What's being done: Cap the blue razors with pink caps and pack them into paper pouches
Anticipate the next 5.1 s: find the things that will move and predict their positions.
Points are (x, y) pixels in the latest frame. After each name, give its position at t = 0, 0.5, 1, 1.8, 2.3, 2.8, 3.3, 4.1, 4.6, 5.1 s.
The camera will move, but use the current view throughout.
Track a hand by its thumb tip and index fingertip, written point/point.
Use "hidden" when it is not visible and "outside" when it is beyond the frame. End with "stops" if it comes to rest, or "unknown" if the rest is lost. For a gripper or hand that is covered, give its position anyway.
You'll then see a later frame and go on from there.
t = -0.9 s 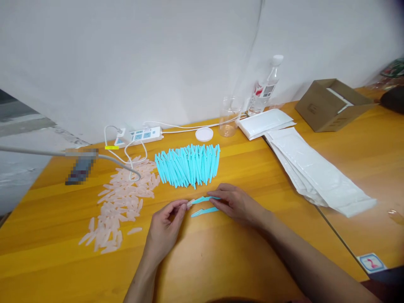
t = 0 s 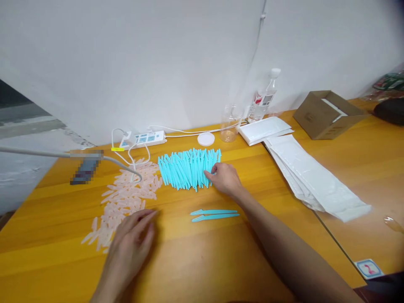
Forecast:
blue razor: hidden (217, 166) (212, 191) (216, 205) (202, 211) stops
blue razor: hidden hidden hidden hidden hidden (223, 173) (192, 236) (189, 228) (195, 219) (202, 194)
pink razor cap: hidden (156, 217) (185, 195) (192, 204) (197, 210) stops
pink razor cap: hidden hidden hidden hidden hidden hidden (168, 197) (161, 213) (166, 215) (180, 199)
left hand: (155, 227)/(160, 214) (157, 225)/(157, 213) (181, 196)/(178, 195) (204, 218)/(207, 202) (191, 219)/(194, 204) (156, 200)/(157, 197) (166, 203)/(167, 197) (157, 215)/(158, 211) (161, 215)/(161, 212) (176, 197)/(174, 197)
right hand: (207, 171)/(212, 174) (217, 172)/(218, 174) (220, 192)/(220, 198) (219, 193)/(220, 199) (213, 169)/(216, 177) (227, 177)/(226, 180) (194, 217)/(205, 211) (202, 240)/(200, 237) (208, 221)/(206, 227) (214, 197)/(209, 199)

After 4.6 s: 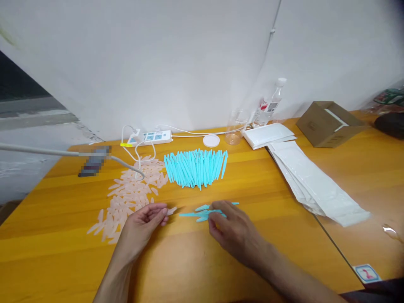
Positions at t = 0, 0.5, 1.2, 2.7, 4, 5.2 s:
blue razor: (201, 215) (207, 191) (210, 198) (219, 216) stops
blue razor: hidden hidden hidden (216, 193) (213, 211) (217, 211)
pink razor cap: (172, 210) (186, 195) (203, 198) (203, 220) stops
pink razor cap: hidden hidden hidden (163, 191) (204, 212) (201, 216)
left hand: (167, 210)/(166, 208) (183, 193)/(179, 194) (197, 199)/(200, 198) (164, 195)/(165, 193) (199, 213)/(206, 213) (147, 210)/(149, 204)
right hand: (212, 217)/(210, 224) (219, 196)/(214, 197) (218, 200)/(216, 202) (225, 195)/(223, 200) unknown

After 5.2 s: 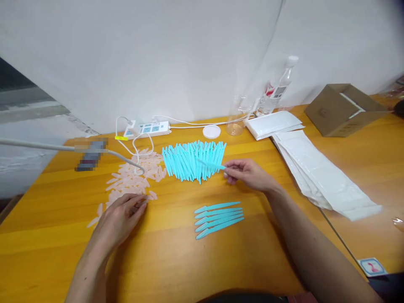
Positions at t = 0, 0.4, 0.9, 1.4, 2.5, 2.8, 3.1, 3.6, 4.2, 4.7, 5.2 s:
blue razor: (213, 166) (215, 187) (211, 186) (211, 192) (211, 192) (210, 192) (210, 191) (210, 191) (215, 203) stops
pink razor cap: hidden hidden (181, 193) (190, 193) (198, 196) (192, 195) (188, 194) (189, 194) (205, 203) stops
left hand: (145, 204)/(147, 198) (148, 200)/(150, 197) (175, 196)/(176, 196) (186, 194)/(187, 195) (192, 198)/(193, 198) (183, 196)/(184, 195) (181, 196)/(183, 195) (182, 196)/(183, 195) (198, 206)/(202, 205) (156, 195)/(160, 191) (173, 194)/(173, 191)
right hand: (222, 169)/(223, 171) (224, 188)/(225, 192) (220, 188)/(222, 198) (221, 191)/(222, 203) (218, 193)/(220, 205) (220, 192)/(220, 204) (221, 191)/(221, 204) (221, 191)/(222, 204) (222, 197)/(224, 203) (218, 161)/(222, 166) (215, 158)/(220, 162)

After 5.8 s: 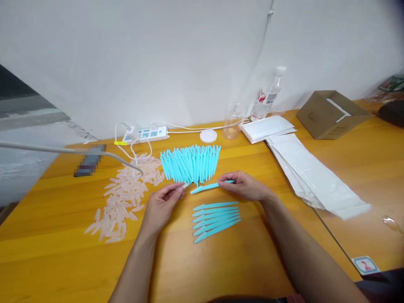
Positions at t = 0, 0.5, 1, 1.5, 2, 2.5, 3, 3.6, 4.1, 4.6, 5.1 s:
blue razor: (215, 205) (215, 205) (215, 205) (211, 204) (209, 205) (208, 206) (207, 206) (205, 204) (214, 205) stops
blue razor: (211, 186) (208, 183) (213, 197) (211, 199) (207, 200) (205, 202) (205, 202) (208, 200) (215, 200) stops
blue razor: hidden hidden hidden hidden hidden hidden hidden hidden hidden (213, 162) (207, 178)
pink razor cap: (186, 185) (192, 188) (204, 198) (201, 200) (198, 200) (197, 203) (196, 202) (200, 199) stops
left hand: (182, 189)/(183, 184) (189, 194)/(189, 189) (198, 201)/(202, 200) (196, 210)/(200, 199) (197, 223)/(201, 200) (198, 227)/(202, 201) (196, 216)/(200, 200) (199, 229)/(202, 200) (196, 221)/(199, 197) (145, 208)/(145, 197) (141, 209)/(142, 208)
right hand: (220, 184)/(219, 189) (218, 184)/(218, 189) (222, 196)/(221, 197) (218, 206)/(212, 201) (217, 208)/(211, 202) (217, 209)/(210, 202) (217, 208)/(210, 202) (217, 204)/(210, 193) (215, 190)/(214, 185) (215, 162)/(219, 165) (224, 179)/(223, 182)

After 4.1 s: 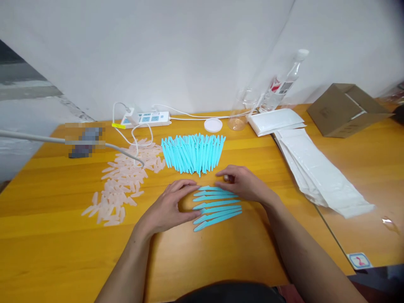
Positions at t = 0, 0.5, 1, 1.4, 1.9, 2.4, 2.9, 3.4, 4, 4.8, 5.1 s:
blue razor: hidden (220, 151) (219, 166) (222, 180) (225, 179) (222, 180) (227, 196) stops
blue razor: hidden hidden (223, 150) (223, 150) (223, 150) (223, 150) (223, 150) (231, 147) (223, 170) (214, 185) (214, 186)
pink razor cap: hidden hidden hidden (184, 185) (191, 183) (203, 183) (200, 196) stops
left hand: (197, 210)/(202, 187) (145, 194)/(145, 183) (141, 194)/(141, 194) (181, 192)/(183, 188) (188, 189)/(191, 184) (201, 185)/(206, 182) (175, 194)/(181, 184) (135, 199)/(140, 194) (139, 201)/(139, 198) (169, 213)/(172, 203) (171, 200)/(174, 194)
right hand: (219, 181)/(217, 176) (220, 153)/(223, 156) (231, 170)/(228, 173) (224, 182)/(221, 186) (225, 182)/(223, 187) (222, 180)/(220, 184) (225, 169)/(226, 174) (230, 153)/(235, 154) (232, 174)/(231, 175) (221, 188)/(219, 188) (220, 189)/(219, 190)

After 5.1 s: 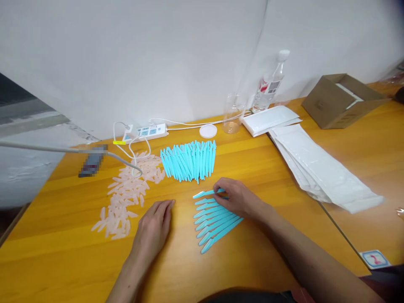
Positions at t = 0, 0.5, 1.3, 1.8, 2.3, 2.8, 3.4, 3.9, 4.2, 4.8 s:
blue razor: (210, 200) (210, 200) (210, 200) (210, 200) (210, 200) (210, 200) (210, 200) (210, 200) (210, 200) (225, 202)
blue razor: (211, 193) (212, 193) (220, 198) (220, 198) (220, 198) (220, 198) (227, 196) hidden hidden hidden
pink razor cap: hidden (195, 198) (205, 198) (205, 198) hidden hidden hidden hidden hidden hidden
white paper pouch: (326, 167) (326, 167) (326, 167) (339, 165) (356, 159) (292, 186) hidden (267, 148) (267, 150) (246, 172)
left hand: (172, 210)/(174, 203) (191, 200)/(195, 197) (199, 205)/(205, 200) (201, 206)/(207, 200) (254, 197)/(236, 175) (237, 170)/(235, 166) (220, 196)/(224, 199) unknown
right hand: (218, 195)/(217, 196) (218, 195)/(217, 196) (285, 157)/(296, 150) (332, 154)/(334, 152) (310, 150)/(316, 159) (238, 193)/(229, 155) (243, 165)/(243, 119) (232, 175)/(227, 132) (230, 176)/(227, 133) (225, 187)/(214, 163)

